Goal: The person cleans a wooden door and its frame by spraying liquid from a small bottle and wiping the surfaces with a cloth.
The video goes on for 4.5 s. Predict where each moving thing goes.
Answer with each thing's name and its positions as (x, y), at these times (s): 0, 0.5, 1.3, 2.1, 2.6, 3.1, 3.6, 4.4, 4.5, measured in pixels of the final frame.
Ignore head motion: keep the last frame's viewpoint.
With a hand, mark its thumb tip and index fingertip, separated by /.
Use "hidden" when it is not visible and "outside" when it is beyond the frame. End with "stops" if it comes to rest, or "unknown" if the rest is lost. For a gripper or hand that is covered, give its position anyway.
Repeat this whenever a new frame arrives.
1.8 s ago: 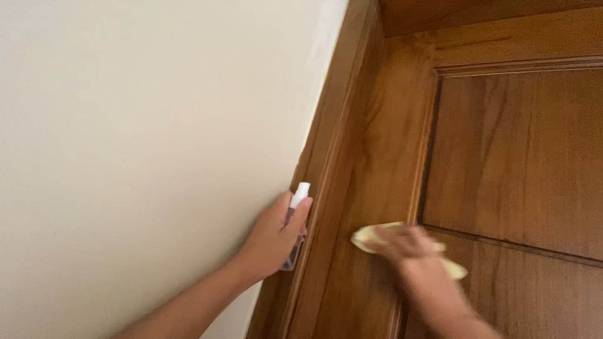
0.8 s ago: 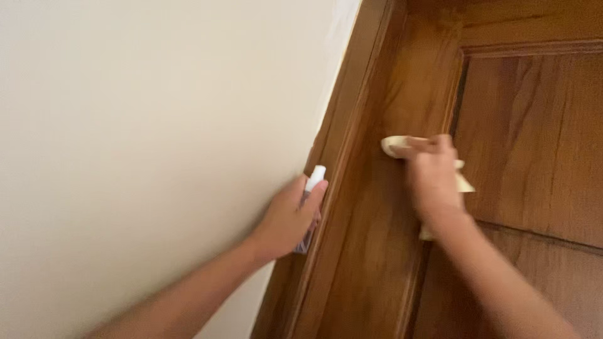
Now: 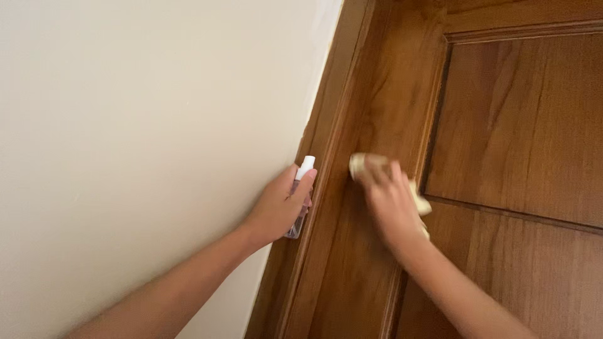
yellow cleaning cloth: (392, 188) (424, 145) (405, 161) (388, 188) (411, 161) (423, 149) (432, 147) (433, 161) (411, 181)
right hand: (401, 202)/(362, 173) (418, 156)/(401, 142) (389, 167)/(383, 159) (393, 199)/(370, 172) (410, 178)/(409, 167) (415, 144)/(406, 130) (428, 139)/(410, 123) (419, 150)/(405, 138) (409, 187)/(393, 171)

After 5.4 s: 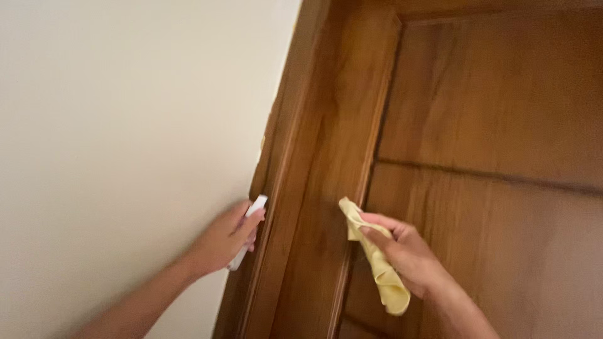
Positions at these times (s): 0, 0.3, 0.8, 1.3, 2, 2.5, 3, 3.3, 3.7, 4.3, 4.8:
small clear spray bottle with white cap: (247, 234) (253, 294) outside outside outside (263, 206) (268, 208) (267, 212) (268, 213) (266, 214) (265, 217)
yellow cleaning cloth: (375, 257) (352, 333) outside outside outside (363, 249) (346, 233) (367, 201) (362, 242) (372, 227) (366, 241)
left hand: (262, 209)/(260, 221) (269, 277)/(273, 253) outside outside outside (276, 192)/(266, 201) (279, 192)/(272, 200) (275, 192)/(273, 202) (275, 193)/(272, 203) (273, 194)/(269, 204) (275, 196)/(269, 207)
right hand: (368, 232)/(357, 218) (351, 295)/(338, 288) outside outside outside (361, 238)/(355, 215) (348, 231)/(333, 216) (363, 201)/(343, 182) (362, 237)/(340, 222) (371, 222)/(345, 202) (368, 236)/(350, 227)

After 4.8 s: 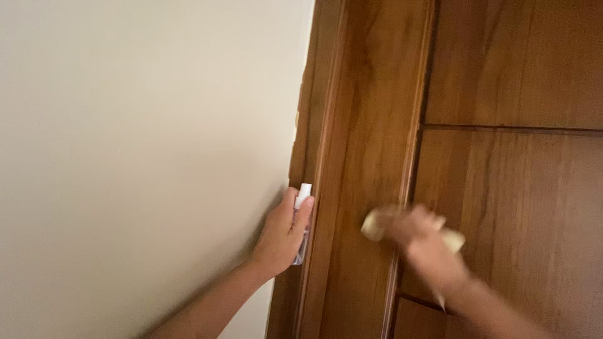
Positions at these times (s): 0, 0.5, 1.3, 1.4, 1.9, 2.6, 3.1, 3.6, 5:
small clear spray bottle with white cap: (301, 225) (302, 230) (300, 231) (298, 234) (297, 237) (297, 239) (299, 236) (296, 241) outside
yellow cleaning cloth: (416, 236) (384, 253) (409, 222) (435, 188) (422, 178) (415, 190) (420, 172) (414, 256) outside
left hand: (311, 199)/(303, 211) (310, 206)/(303, 216) (309, 208)/(304, 217) (308, 209)/(304, 218) (307, 212)/(302, 221) (307, 213)/(304, 220) (309, 212)/(302, 224) (304, 216)/(301, 226) outside
right hand: (418, 230)/(395, 220) (389, 247)/(351, 224) (417, 226)/(398, 214) (428, 194)/(406, 176) (421, 188)/(394, 172) (414, 180)/(392, 157) (420, 161)/(395, 142) (411, 226)/(396, 204) outside

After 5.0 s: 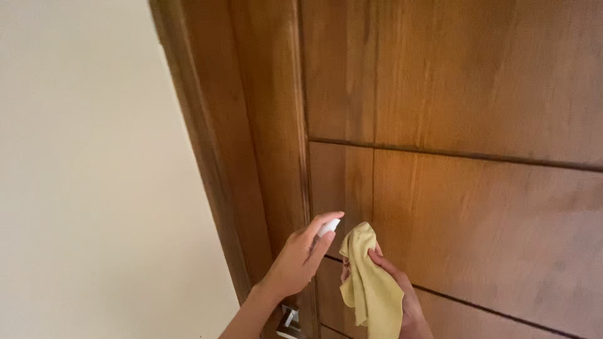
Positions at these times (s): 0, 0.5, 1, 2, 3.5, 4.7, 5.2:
small clear spray bottle with white cap: (314, 245) (325, 259) (311, 248) (126, 80) (117, 67) (98, 37) (97, 37)
yellow cleaning cloth: (370, 281) (365, 288) (358, 255) (265, 70) outside outside outside
left hand: (331, 232)/(339, 216) (343, 249)/(349, 234) (328, 232)/(332, 219) (121, 50)/(134, 67) (109, 28)/(121, 49) outside/(101, 18) outside/(99, 20)
right hand: (369, 249)/(356, 241) (367, 258)/(357, 242) (348, 225)/(343, 209) (261, 70)/(223, 67) outside outside outside

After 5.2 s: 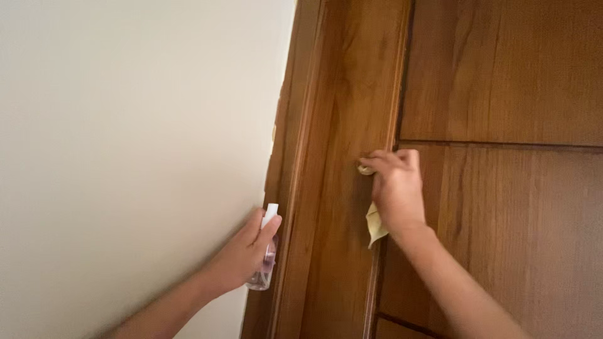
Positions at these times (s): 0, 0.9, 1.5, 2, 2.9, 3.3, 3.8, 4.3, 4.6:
small clear spray bottle with white cap: (266, 248) (264, 245) (268, 248) (269, 251) (271, 254) (270, 254) (270, 258) stops
yellow cleaning cloth: (380, 201) (385, 233) (391, 231) (389, 250) (370, 202) (389, 224) (376, 257) (379, 251) (377, 215)
left hand: (277, 218)/(269, 234) (275, 217)/(270, 233) (279, 219)/(272, 234) (280, 224)/(277, 235) (284, 226)/(278, 242) (281, 226)/(277, 239) (281, 229)/(276, 242) stops
right hand: (381, 177)/(365, 163) (378, 224)/(357, 207) (384, 213)/(362, 201) (382, 230)/(352, 215) (371, 216)/(354, 192) (383, 209)/(359, 192) (384, 252)/(346, 238) (370, 251)/(344, 239) (380, 204)/(362, 192)

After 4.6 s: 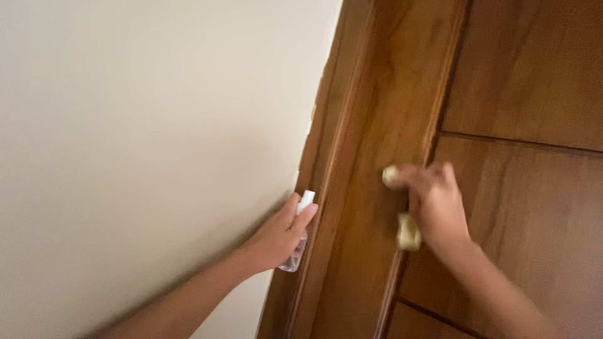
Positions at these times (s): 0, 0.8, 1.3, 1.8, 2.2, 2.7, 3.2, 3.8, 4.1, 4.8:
small clear spray bottle with white cap: (298, 232) (297, 236) (300, 235) (301, 233) (291, 179) (329, 90) (330, 85) (323, 95) (316, 98) (303, 338)
yellow cleaning cloth: (406, 206) (403, 203) (399, 208) (424, 191) (406, 166) (423, 99) (434, 46) (438, 32) (391, 145) outside
left hand: (313, 206)/(306, 217) (312, 211)/(305, 217) (318, 210)/(307, 220) (317, 210)/(310, 221) (301, 156)/(300, 157) (343, 60)/(337, 77) (347, 55)/(340, 74) (338, 68)/(332, 81) (328, 79)/(320, 88) (321, 321)/(314, 300)
right hand: (411, 196)/(393, 181) (392, 202)/(365, 177) (408, 183)/(392, 173) (426, 196)/(393, 172) (406, 165)/(381, 150) (418, 92)/(410, 65) (424, 38)/(423, 27) (421, 15)/outside (410, 112)/(401, 94) outside

